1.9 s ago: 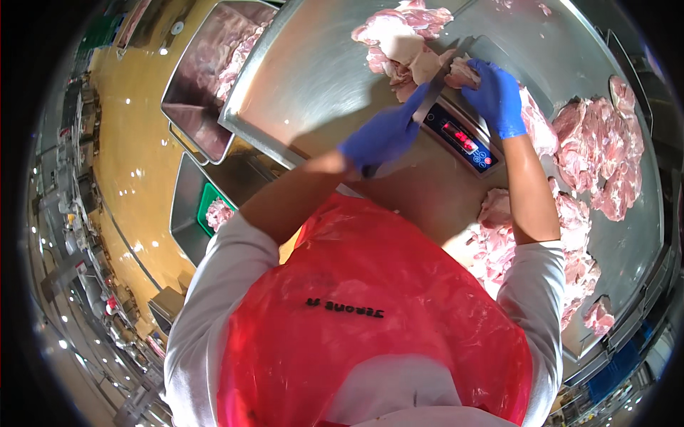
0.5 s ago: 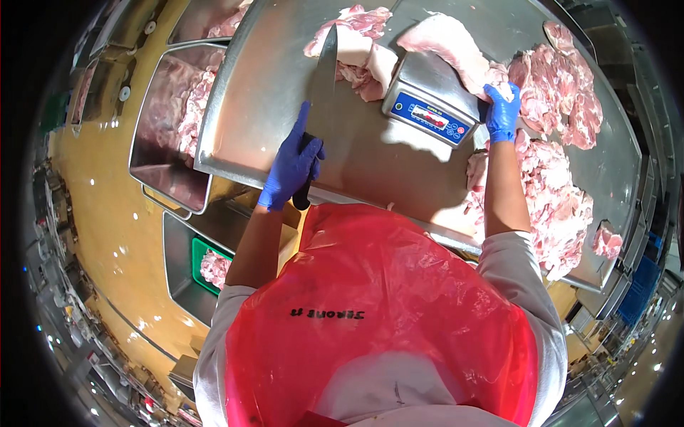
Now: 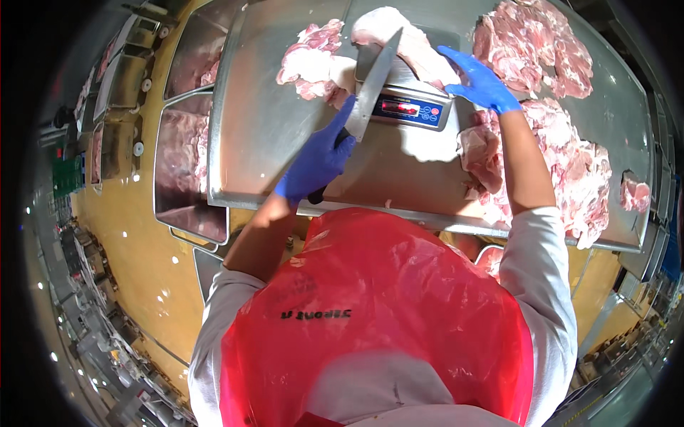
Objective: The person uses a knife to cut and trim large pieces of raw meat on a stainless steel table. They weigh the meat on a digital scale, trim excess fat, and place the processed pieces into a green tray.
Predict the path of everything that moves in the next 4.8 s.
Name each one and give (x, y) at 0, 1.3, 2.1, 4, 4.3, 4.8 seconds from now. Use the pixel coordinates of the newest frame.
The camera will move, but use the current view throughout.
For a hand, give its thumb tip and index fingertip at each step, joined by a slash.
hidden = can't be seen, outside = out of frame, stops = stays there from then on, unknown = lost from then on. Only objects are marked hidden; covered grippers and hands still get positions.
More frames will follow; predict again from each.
large black-handled knife: (361, 107) (417, 106) (448, 86) (287, 136) (308, 145) (280, 192)
curved pork strip with pale skin: (408, 45) (406, 43) (414, 41) (503, 124) (499, 123) (491, 148)
left hand: (349, 142)/(350, 101) (388, 141)/(404, 108) (423, 119)/(434, 97) (294, 183)/(291, 173) (309, 184)/(306, 177) (293, 215)/(287, 203)
right hand: (445, 88)/(445, 51) (455, 85)/(460, 84) (449, 91)/(454, 89) (510, 145)/(524, 122) (502, 157)/(513, 137) (447, 135)/(452, 122)

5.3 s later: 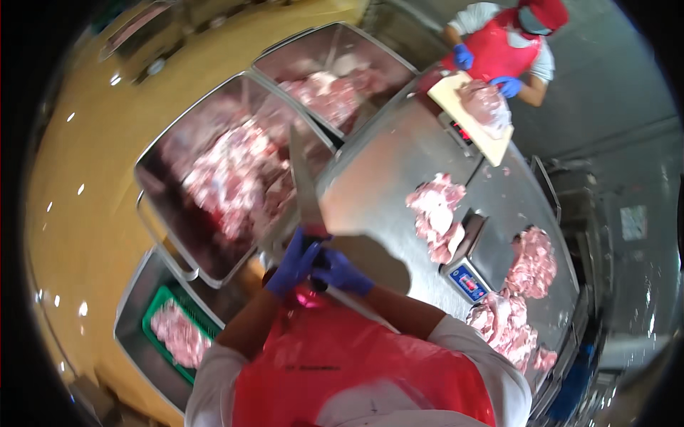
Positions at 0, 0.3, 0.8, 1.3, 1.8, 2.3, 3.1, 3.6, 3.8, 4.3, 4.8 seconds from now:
large black-handled knife: (308, 205) (335, 100) (383, 90) (384, 96) (386, 102) (387, 96) (388, 107) (366, 104) (372, 100) (505, 242) (480, 310)
long pink pork slab with fat: hidden hidden (294, 174) (303, 187) (279, 208) (308, 198) (288, 195) (256, 176) (259, 157) (392, 181) (386, 238)
left hand: (316, 243)/(316, 227) (270, 178)/(266, 162) (284, 186)/(282, 172) (307, 189)/(305, 191) (264, 232)/(267, 230) (299, 188)/(301, 186) (289, 197)/(295, 188) (246, 200)/(248, 187) (241, 195)/(246, 173) (347, 199)/(354, 156) (343, 217)/(368, 195)
right hand: (310, 268)/(306, 255) (321, 157)/(322, 154) (370, 125)/(375, 130) (372, 125)/(383, 128) (370, 128)/(383, 130) (373, 127)/(385, 129) (370, 133)/(380, 134) (357, 130)/(366, 125) (360, 124)/(365, 124) (480, 276)/(475, 272) (451, 340)/(449, 334)

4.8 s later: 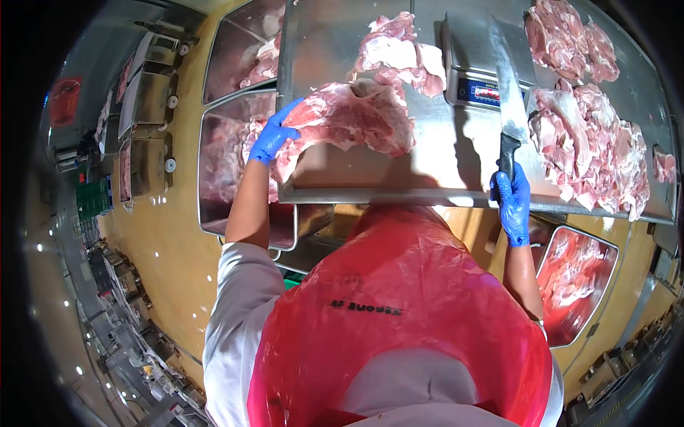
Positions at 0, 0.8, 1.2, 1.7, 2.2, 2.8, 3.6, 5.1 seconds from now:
large black-handled knife: (511, 112) (289, 117) (329, 97) (337, 108) (359, 105) (357, 116) (369, 144) (294, 127)
long pink pork slab with fat: (344, 115) (346, 107) (354, 102) (360, 93) (358, 91) (356, 94) (354, 96) (398, 118)
lean red pork chunk: (387, 126) (384, 132) (400, 139) (398, 142) (393, 143) (392, 149) (455, 158) (455, 158)
left hand: (297, 134)/(306, 100) (305, 139)/(304, 134) (327, 119)/(322, 116) (320, 144)/(325, 112) (331, 137)/(349, 110) (328, 145)/(347, 122) (364, 147)/(377, 133) (308, 150)/(303, 138)
right hand: (497, 171)/(495, 164) (364, 114)/(362, 89) (386, 121)/(402, 93) (385, 95)/(398, 92) (389, 109)/(399, 109) (391, 108)/(398, 108) (376, 131)/(377, 127) (408, 118)/(402, 96)

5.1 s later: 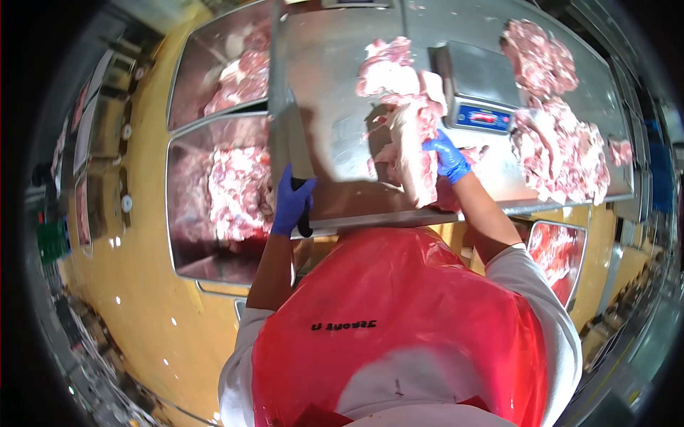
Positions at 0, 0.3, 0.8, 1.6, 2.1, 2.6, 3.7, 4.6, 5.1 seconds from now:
large black-handled knife: (296, 155) (352, 130) (401, 154) (418, 123) (426, 90) (421, 105) (437, 90) (522, 79) (515, 85)
long pink pork slab with fat: (413, 144) (526, 91) (484, 71) (502, 78) (491, 74) (485, 70) (463, 57) (478, 61) (482, 65)
left hand: (314, 180)/(306, 167) (363, 154)/(358, 137) (415, 174)/(394, 151) (432, 146)/(417, 129) (444, 122)/(434, 114) (438, 132)/(428, 130) (442, 123)/(436, 119) (510, 93)/(519, 72) (491, 105)/(507, 86)
right hand: (422, 144)/(411, 122) (518, 74)/(514, 64) (474, 69)/(467, 51) (538, 93)/(534, 76) (465, 72)/(454, 65) (478, 72)/(475, 68) (479, 73)/(476, 51) (508, 96)/(510, 92) (511, 100)/(515, 97)

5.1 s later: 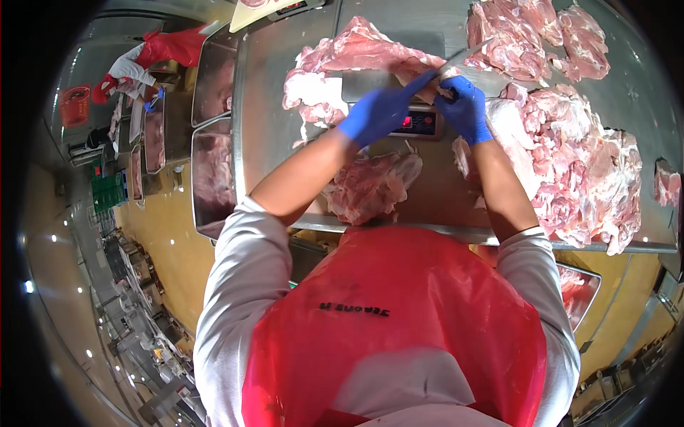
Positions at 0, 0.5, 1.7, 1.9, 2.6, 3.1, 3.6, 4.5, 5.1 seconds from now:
large black-handled knife: (441, 70) (411, 115) (360, 14) (405, 41) (405, 82) (390, 102) (408, 93) (307, 149) (296, 161)
long pink pork slab with fat: (383, 56) (396, 56) (380, 49) (381, 41) (407, 40) (405, 42) (402, 45) (455, 16) (429, 20)
small pork trimming: hidden hidden hidden hidden hidden hidden (433, 87) (414, 204) (414, 204)
left hand: (399, 105)/(422, 74) (381, 159)/(388, 119) (364, 36)/(354, 6) (391, 76)/(394, 41) (369, 121)/(395, 86) (357, 139)/(380, 104) (387, 129)/(401, 97) (312, 183)/(292, 151) (308, 200)/(286, 177)
right hand: (441, 92)/(444, 87) (460, 82)/(463, 82) (413, 64)/(413, 60) (430, 78)/(440, 76) (420, 91)/(430, 91) (423, 91)/(433, 94) (436, 97)/(446, 101) (458, 15)/outside (414, 11)/(424, 3)

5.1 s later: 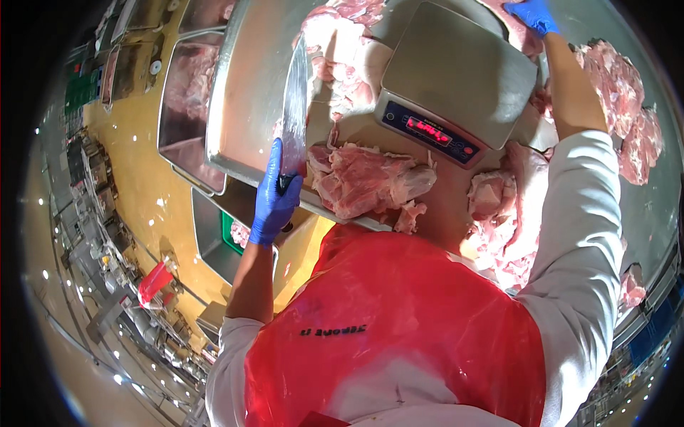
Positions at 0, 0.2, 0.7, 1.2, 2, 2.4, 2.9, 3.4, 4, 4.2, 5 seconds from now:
large black-handled knife: (293, 128) (290, 115) (280, 130) (271, 142) (280, 129) (322, 123) (326, 111) (330, 112) (404, 60) (431, 20) (359, 91)
long pink pork slab with fat: (515, 23) (529, 23) (463, 53) (454, 40) (433, 33) (451, 49) (463, 49) (475, 29) (477, 55) stops
left hand: (297, 181)/(275, 145) (297, 170)/(273, 130) (293, 182)/(263, 144) (285, 187)/(256, 152) (292, 178)/(262, 140) (321, 172)/(300, 126) (323, 157)/(302, 109) (330, 161)/(308, 118) (382, 101)/(394, 61) (408, 69)/(417, 29) (355, 126)/(352, 74)
right hand: (507, 6)/(520, 4) (533, 18)/(540, 15) (505, 82)/(513, 59) (493, 80)/(503, 42) (470, 75)/(467, 34) (509, 84)/(508, 46) (469, 68)/(485, 21) (467, 57)/(430, 22) (476, 71)/(442, 37) (464, 68)/(432, 39) (455, 59)/(425, 41)

